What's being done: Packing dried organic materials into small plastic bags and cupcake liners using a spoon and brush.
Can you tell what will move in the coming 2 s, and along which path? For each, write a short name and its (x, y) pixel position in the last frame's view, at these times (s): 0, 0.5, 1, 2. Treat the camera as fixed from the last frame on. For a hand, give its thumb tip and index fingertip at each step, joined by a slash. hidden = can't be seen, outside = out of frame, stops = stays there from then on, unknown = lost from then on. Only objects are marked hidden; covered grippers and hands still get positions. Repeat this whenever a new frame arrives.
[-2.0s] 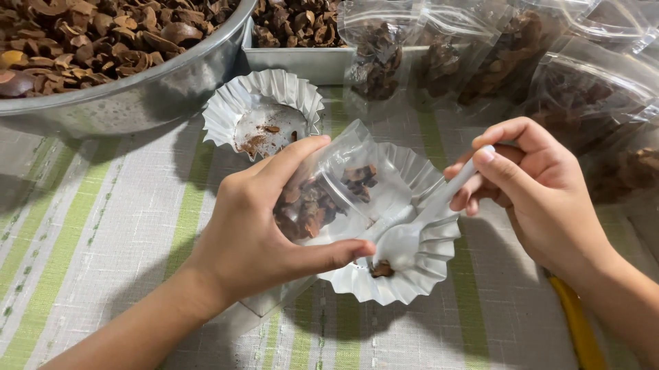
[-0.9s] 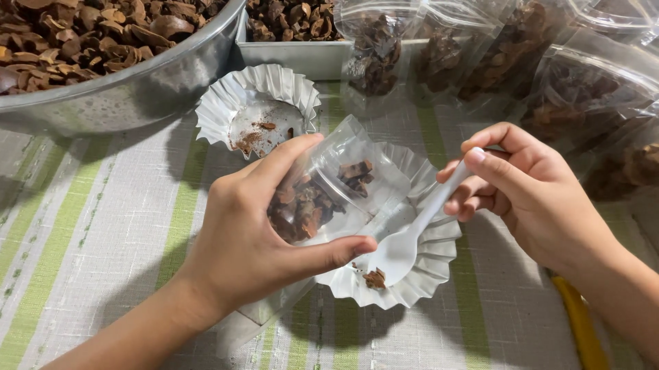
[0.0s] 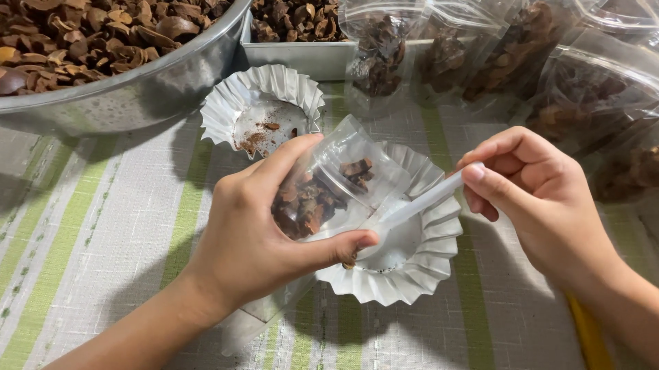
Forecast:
white plastic spoon: (412, 209) (407, 217) (424, 210) outside
small clear zip bag: (329, 188) (327, 187) (327, 185) (280, 200)
left hand: (371, 243)/(330, 147) (369, 240)/(322, 142) (366, 245)/(320, 134) (311, 218)/(289, 159)
right hand: (469, 170)/(469, 168) (464, 165)/(467, 169) (481, 150)/(481, 156) outside

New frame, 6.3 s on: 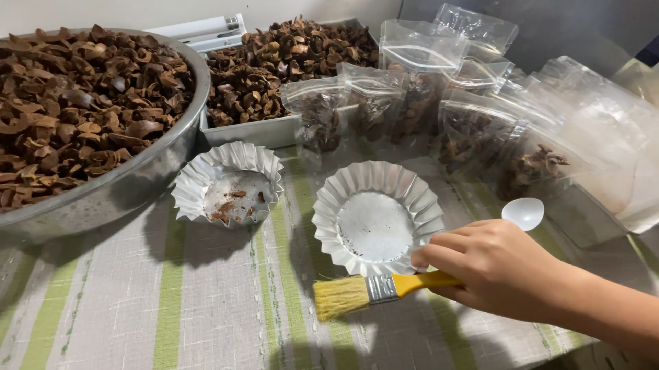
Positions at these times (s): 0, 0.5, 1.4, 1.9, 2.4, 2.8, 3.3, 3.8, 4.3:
white plastic spoon: (518, 219) (507, 215) hidden hidden hidden hidden (394, 141) (402, 122) hidden
empty fluted metal tin: (377, 221) (377, 221) (167, 94) (197, 87) (200, 106) (187, 122) (156, 111) (183, 132) (185, 128)
yellow paintbrush: (402, 286) (403, 304) (203, 128) (213, 147) (243, 83) (218, 96) (220, 168) (251, 110) (217, 129)
right hand: (419, 285)/(422, 267) (416, 279)/(422, 268) (241, 138)/(252, 116) (242, 142)/(246, 143) (262, 100)/(264, 95) (243, 112)/(247, 107) (252, 160)/(239, 146) (264, 125)/(255, 109) (242, 152)/(234, 132)

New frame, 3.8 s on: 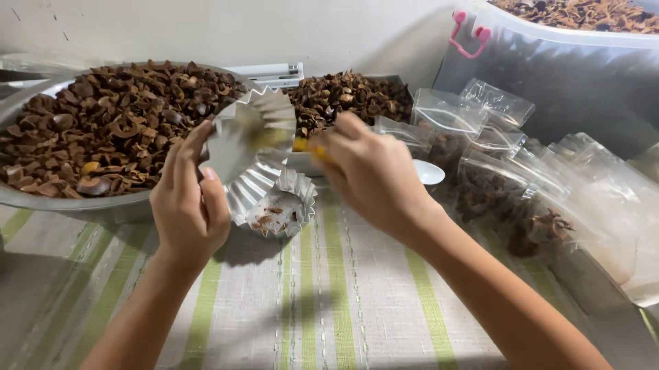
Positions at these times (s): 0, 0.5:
yellow paintbrush: (307, 146) (281, 157)
left hand: (200, 169)/(199, 127) (210, 171)/(214, 130)
right hand: (315, 158)/(309, 145) (296, 176)/(293, 161)

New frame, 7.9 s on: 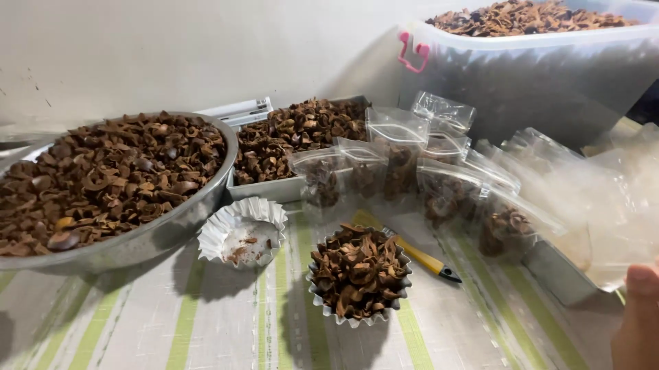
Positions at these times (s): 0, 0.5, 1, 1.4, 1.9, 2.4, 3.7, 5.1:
white plastic spoon: hidden hidden (497, 305) (439, 214) (434, 198) (419, 213) (347, 274) (386, 238)
small clear zip bag: hidden hidden hidden (331, 286) (315, 289) (314, 290) (318, 283) (309, 274)

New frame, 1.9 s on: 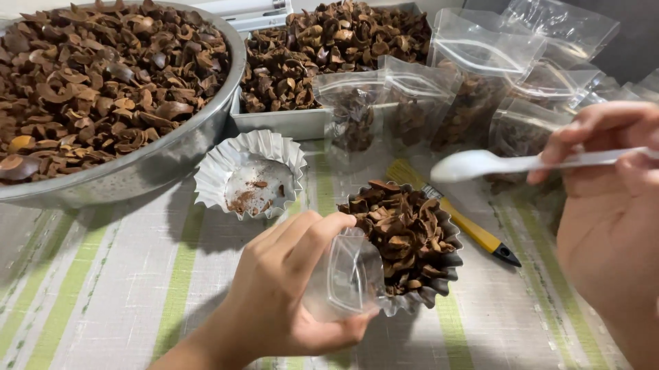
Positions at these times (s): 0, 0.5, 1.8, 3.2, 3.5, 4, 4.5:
white plastic spoon: (525, 163) (508, 187) (393, 262) (442, 210) (441, 206) (463, 201) (409, 251)
small clear zip bag: (345, 275) (342, 275) (348, 265) (335, 248) (335, 247) (343, 255) (339, 255)
left hand: (374, 312)/(353, 227) (373, 323)/(361, 223) (376, 312)/(361, 210) (360, 291)/(341, 196) (362, 291)/(342, 198) (367, 318)/(343, 194) (367, 305)/(344, 199)
right hand: (620, 156)/(597, 138) (566, 160)/(561, 147) (454, 273)/(423, 271) (489, 175)/(483, 181) (485, 165)/(466, 164) (529, 153)/(507, 154) (459, 252)/(426, 249)

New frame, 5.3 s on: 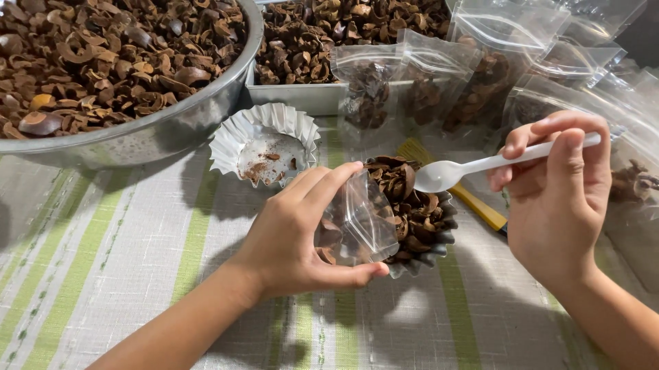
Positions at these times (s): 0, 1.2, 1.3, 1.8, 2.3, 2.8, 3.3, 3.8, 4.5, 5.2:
white plastic spoon: (494, 161) (463, 171) (447, 185) (423, 195) (458, 184) (476, 137) (473, 221) (438, 194) (495, 156) (457, 154)
small clear zip bag: (355, 221) (355, 221) (355, 221) (354, 219) (348, 219) (352, 215) (366, 197) (393, 182) (361, 216) (352, 213)
left hand: (382, 277)/(360, 168) (380, 276)/(362, 168) (381, 274)/(361, 168) (382, 270)/(357, 166) (377, 270)/(357, 167) (380, 262)/(356, 165) (398, 230)/(343, 146) (393, 218)/(355, 125) (387, 258)/(358, 161) (378, 257)/(352, 166)
right hand: (575, 138)/(545, 138) (533, 121)/(508, 123) (520, 150)/(487, 151) (488, 152)/(454, 159) (565, 148)/(526, 150) (557, 133)/(523, 129) (629, 181)/(564, 191) (500, 152)/(483, 165) (602, 160)/(556, 156) (528, 152)/(494, 152)

